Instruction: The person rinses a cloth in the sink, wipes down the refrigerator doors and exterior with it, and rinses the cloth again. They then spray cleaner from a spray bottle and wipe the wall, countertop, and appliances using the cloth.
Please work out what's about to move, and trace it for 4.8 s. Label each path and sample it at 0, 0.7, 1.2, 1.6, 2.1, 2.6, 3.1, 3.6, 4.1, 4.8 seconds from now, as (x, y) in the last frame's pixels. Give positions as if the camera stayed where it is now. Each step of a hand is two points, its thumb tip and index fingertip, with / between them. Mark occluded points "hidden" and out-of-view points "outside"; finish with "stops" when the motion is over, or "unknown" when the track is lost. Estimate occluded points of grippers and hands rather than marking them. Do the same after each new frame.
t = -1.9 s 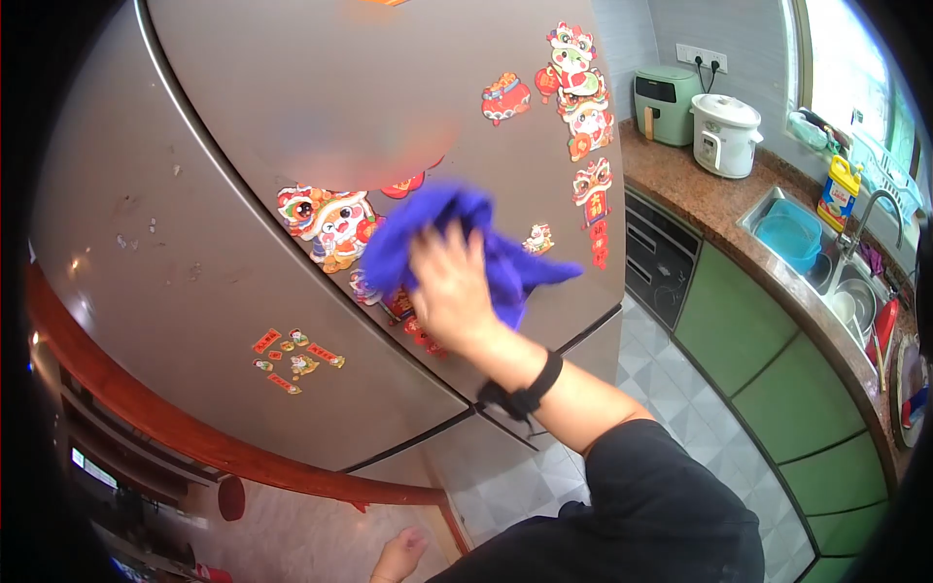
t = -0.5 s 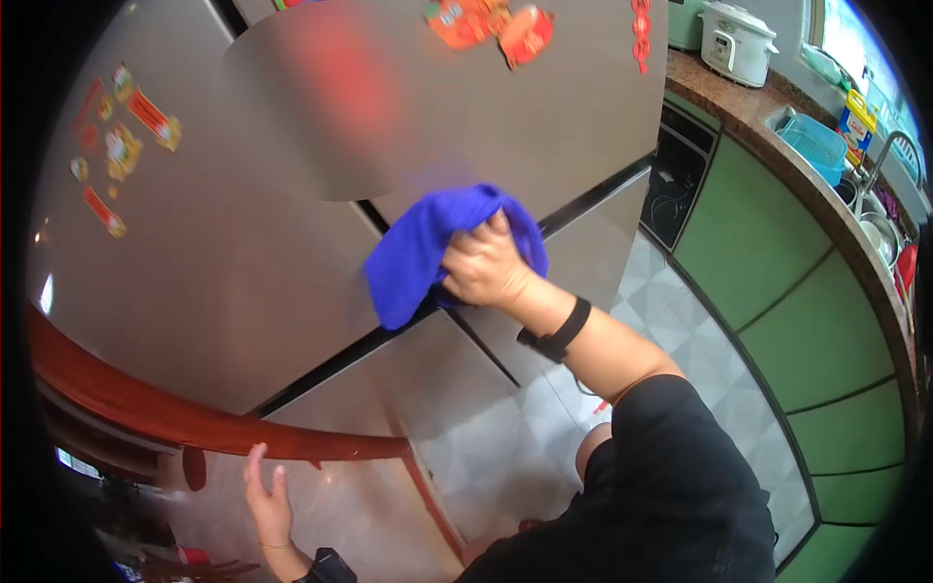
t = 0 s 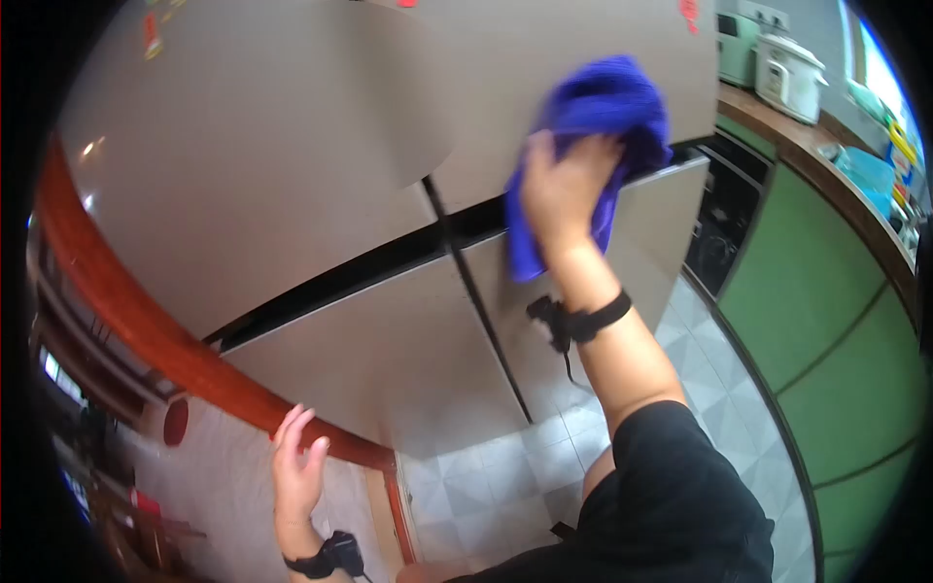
purple cloth: (595, 138) (246, 317) (233, 355) (311, 317) (584, 229) (673, 199) (681, 192) (553, 288) (511, 316) (671, 222)
left hand: (321, 441)/(309, 413) (394, 479)/(386, 459) (383, 518)/(379, 504) (347, 515)/(344, 502) (302, 384)/(294, 355) (304, 348)/(293, 313) (312, 347)/(299, 301) (311, 344)/(302, 302) (304, 347)/(299, 301) (312, 346)/(301, 301)
right hand: (536, 136)/(575, 108) (242, 342)/(218, 335) (228, 369)/(216, 357) (298, 327)/(297, 296) (560, 208)/(587, 190) (674, 181)/(684, 162) (682, 164)/(687, 154) (555, 290)/(547, 262) (490, 330)/(483, 296) (647, 211)/(652, 203)

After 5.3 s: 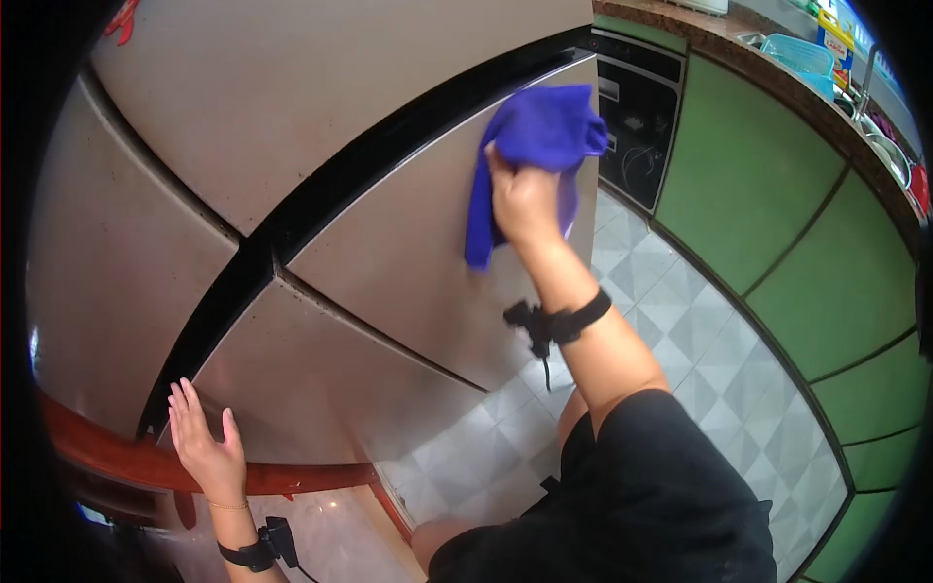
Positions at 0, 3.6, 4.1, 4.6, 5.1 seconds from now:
purple cloth: (532, 146) (536, 338) (482, 400) (481, 332) (478, 392)
left hand: (214, 411)/(183, 374) (188, 390)/(168, 372) (189, 390)/(168, 370) (135, 388)/(113, 365) (173, 378)/(153, 353)
right hand: (493, 139)/(515, 117) (512, 329)/(523, 323) (496, 382)/(484, 383) (461, 351)/(492, 334) (476, 374)/(462, 381)

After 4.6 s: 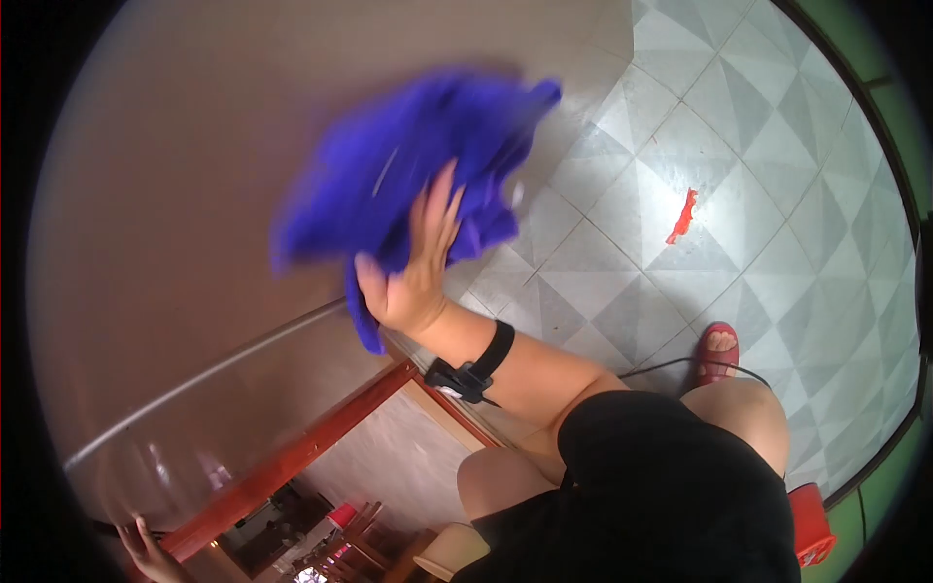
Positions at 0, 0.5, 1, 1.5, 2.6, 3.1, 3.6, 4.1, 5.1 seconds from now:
purple cloth: (408, 175) (489, 247) hidden (204, 481) (369, 371) (378, 362) (461, 297) (311, 413) hidden
lower steel fridge door: (241, 423) (241, 423) (241, 423) (241, 423) (241, 423) (241, 423) (241, 423) (241, 423) (241, 517)
left hand: (132, 516)/(115, 510) (132, 496)/(113, 485) (157, 540)/(136, 546) (187, 476)/(175, 472) (358, 373)/(367, 365) (345, 355)/(356, 332) (429, 282)/(433, 263) (255, 372)/(240, 336) unknown
right hand: (378, 238)/(438, 167) (475, 220)/(459, 234) (121, 457)/(112, 452) (182, 533)/(170, 528) unknown

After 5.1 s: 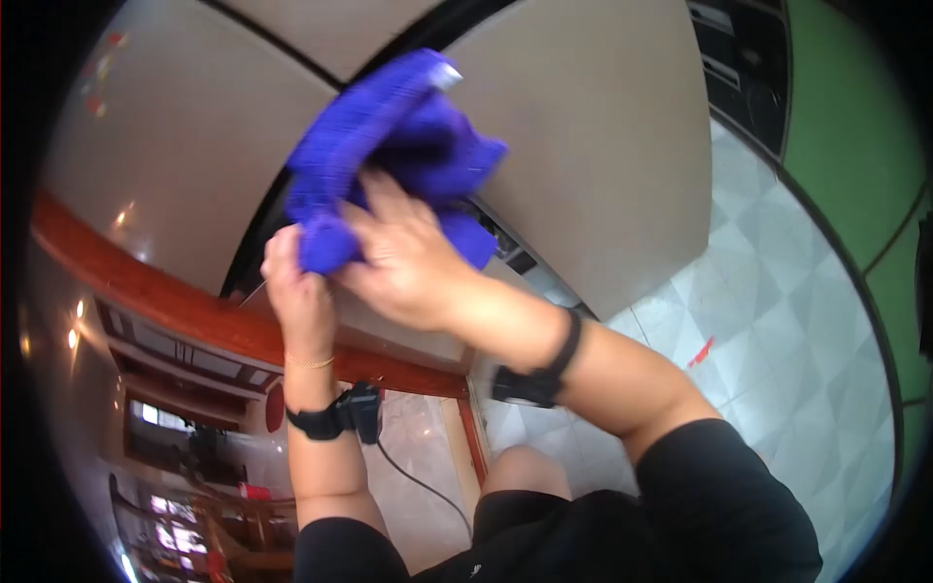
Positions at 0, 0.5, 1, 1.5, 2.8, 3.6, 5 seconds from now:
purple cloth: (391, 153) (597, 349) (546, 278) (465, 298) (482, 203) (717, 146) hidden
lower steel fridge door: (386, 313) (403, 321) (416, 257) (369, 276) stops
lower steel fridge door: (590, 153) (590, 153) (590, 153) (590, 153) (543, 116) (772, 241) hidden
left hand: (320, 239)/(305, 223) (251, 260)/(238, 262) (329, 179)/(312, 168) (445, 280)/(428, 261) (571, 215)/(509, 152) (721, 107)/outside unknown
right hand: (357, 263)/(340, 194) (588, 344)/(587, 340) (522, 294)/(520, 280) (402, 163)/(417, 152) outside/(553, 26) outside unknown

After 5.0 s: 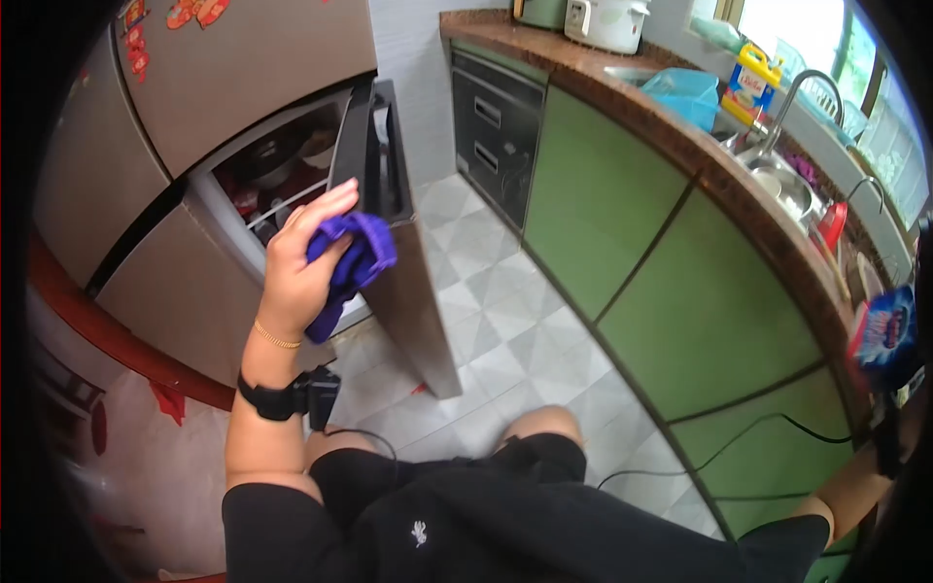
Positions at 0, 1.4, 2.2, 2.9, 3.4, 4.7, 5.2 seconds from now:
purple cloth: hidden (326, 278) (279, 287) (272, 290) (277, 309) (374, 306) (350, 265)
lower steel fridge door: hidden (394, 302) (421, 281) (377, 285) (344, 320) (325, 270) (312, 270)
blue spray bottle with red trigger: hidden (459, 401) (765, 409) (914, 316) (884, 366) hidden hidden

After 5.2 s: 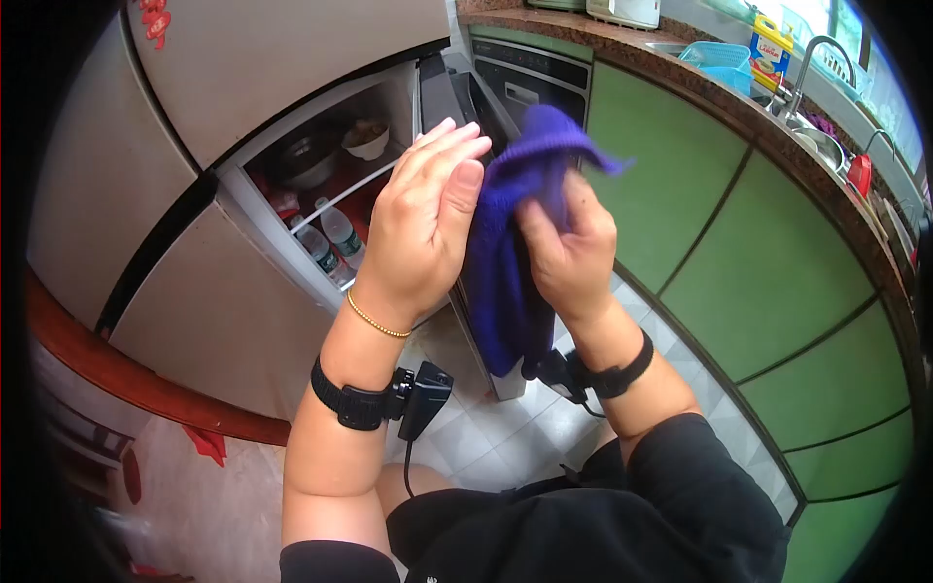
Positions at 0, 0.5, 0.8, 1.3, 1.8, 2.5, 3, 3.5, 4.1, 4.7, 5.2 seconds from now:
purple cloth: (522, 233) (520, 297) (531, 295) (529, 264) (535, 266) (527, 254) (538, 284) (541, 278) (510, 351) (351, 418) (380, 356)
lower steel fridge door: (481, 240) (488, 246) (492, 244) (488, 243) (488, 250) (490, 252) (495, 248) (500, 243) (451, 273) (377, 281) (332, 285)
right hand: (513, 206)/(534, 160) (524, 245)/(530, 223) (539, 232)/(542, 226) (547, 224)/(544, 211) (525, 228)/(537, 203) (521, 206)/(537, 181) (541, 223)/(536, 205) (533, 243)/(527, 224) (500, 335)/(516, 323) (426, 173)/(419, 161) (320, 162)/(340, 176)

